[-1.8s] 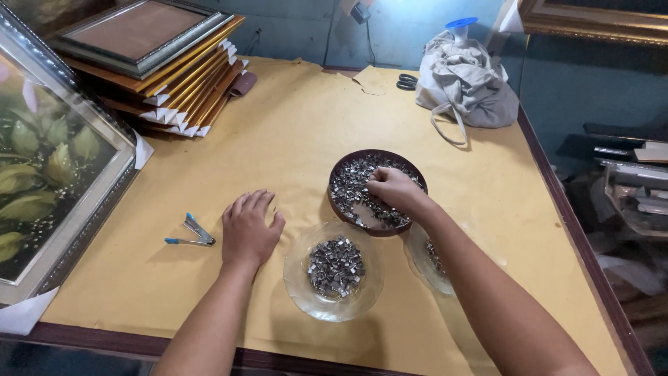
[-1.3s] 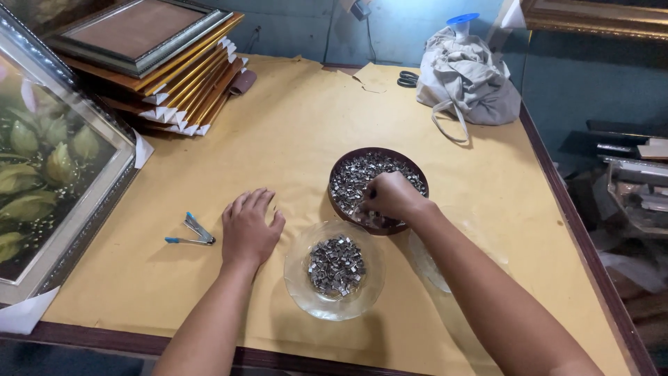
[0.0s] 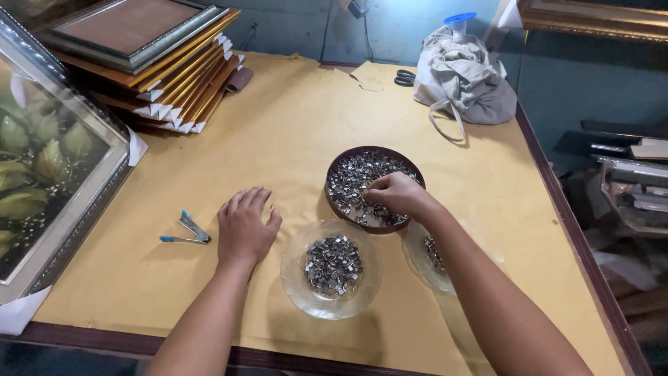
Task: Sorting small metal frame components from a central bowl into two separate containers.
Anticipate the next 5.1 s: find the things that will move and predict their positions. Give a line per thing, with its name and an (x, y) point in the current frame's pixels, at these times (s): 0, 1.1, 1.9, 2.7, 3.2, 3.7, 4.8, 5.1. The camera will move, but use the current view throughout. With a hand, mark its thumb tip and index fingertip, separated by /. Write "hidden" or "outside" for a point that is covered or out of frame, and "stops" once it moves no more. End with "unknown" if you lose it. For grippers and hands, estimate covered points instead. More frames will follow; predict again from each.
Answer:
right hand: (366, 196)/(365, 199) (379, 178)/(363, 175) (375, 177)/(370, 173) (387, 172)/(380, 166) (384, 184)/(384, 180) (410, 185)/(403, 178) (391, 192)/(393, 188) (387, 198)/(384, 195)

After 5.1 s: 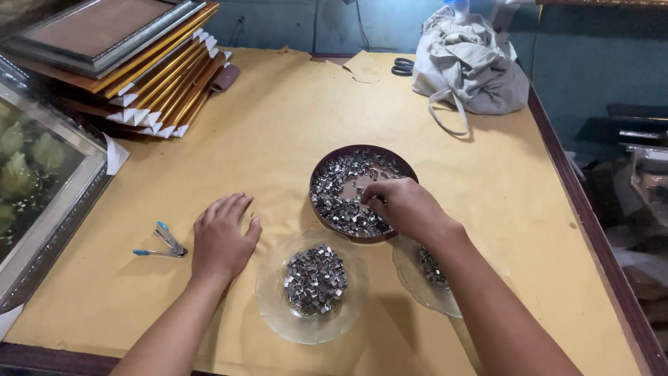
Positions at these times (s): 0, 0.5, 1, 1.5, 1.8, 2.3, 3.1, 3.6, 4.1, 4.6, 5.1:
small metal frame clips: hidden hidden hidden hidden (382, 208) (383, 209) (383, 198) (317, 244) hidden hidden hidden
right hand: (372, 204)/(370, 201) (377, 205)/(378, 202) (370, 215)/(370, 214) (388, 207)/(385, 204) (387, 215)/(384, 212) (387, 218)/(387, 213) (386, 194)/(393, 203) (321, 237)/(324, 244) (334, 218)/(319, 224) (390, 220)/(377, 230) (373, 226)/(374, 224)

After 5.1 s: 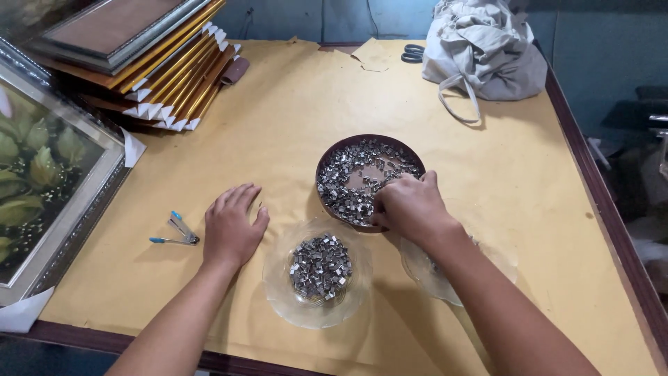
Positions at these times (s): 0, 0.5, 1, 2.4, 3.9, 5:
right hand: (380, 216)/(381, 214) (401, 196)/(399, 194) (381, 213)/(379, 211) (383, 198)/(388, 195) (382, 210)/(382, 207) (388, 205)/(385, 203)

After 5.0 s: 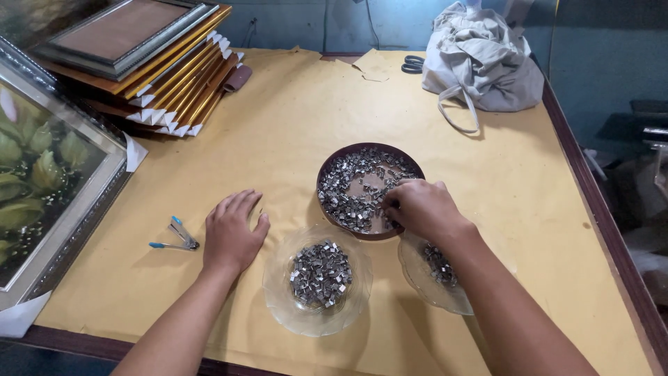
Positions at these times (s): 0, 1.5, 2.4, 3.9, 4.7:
small metal frame clips: (388, 207) (332, 221) hidden hidden hidden
right hand: (388, 212)/(385, 210) (337, 229)/(322, 217) (389, 217)/(389, 216) (382, 209)/(381, 205) (383, 215)/(379, 214)

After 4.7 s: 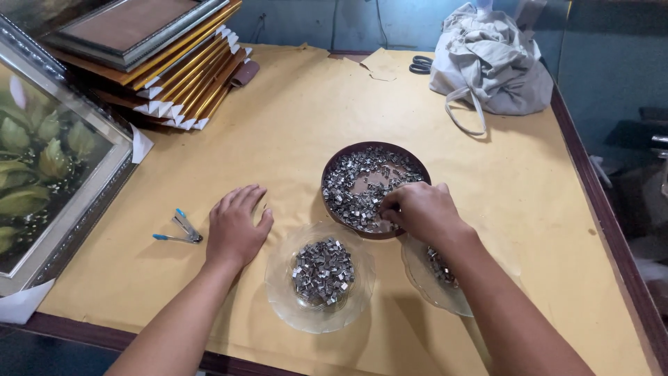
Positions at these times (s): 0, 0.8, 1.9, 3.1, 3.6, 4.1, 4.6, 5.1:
right hand: (387, 214)/(383, 214) (370, 214)/(372, 213) (396, 208)/(375, 212) (383, 216)/(378, 211) (384, 218)/(385, 213) (375, 224)/(375, 220) stops

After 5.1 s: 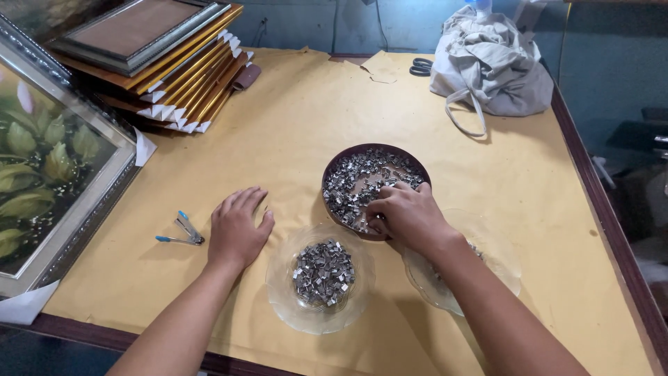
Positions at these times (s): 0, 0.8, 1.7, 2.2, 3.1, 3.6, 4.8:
right hand: (375, 225)/(376, 221) (382, 222)/(383, 220) (395, 207)/(390, 201) (380, 214)/(363, 197) (373, 229)/(370, 225) (375, 203)/(369, 197) (371, 181)/(374, 179)

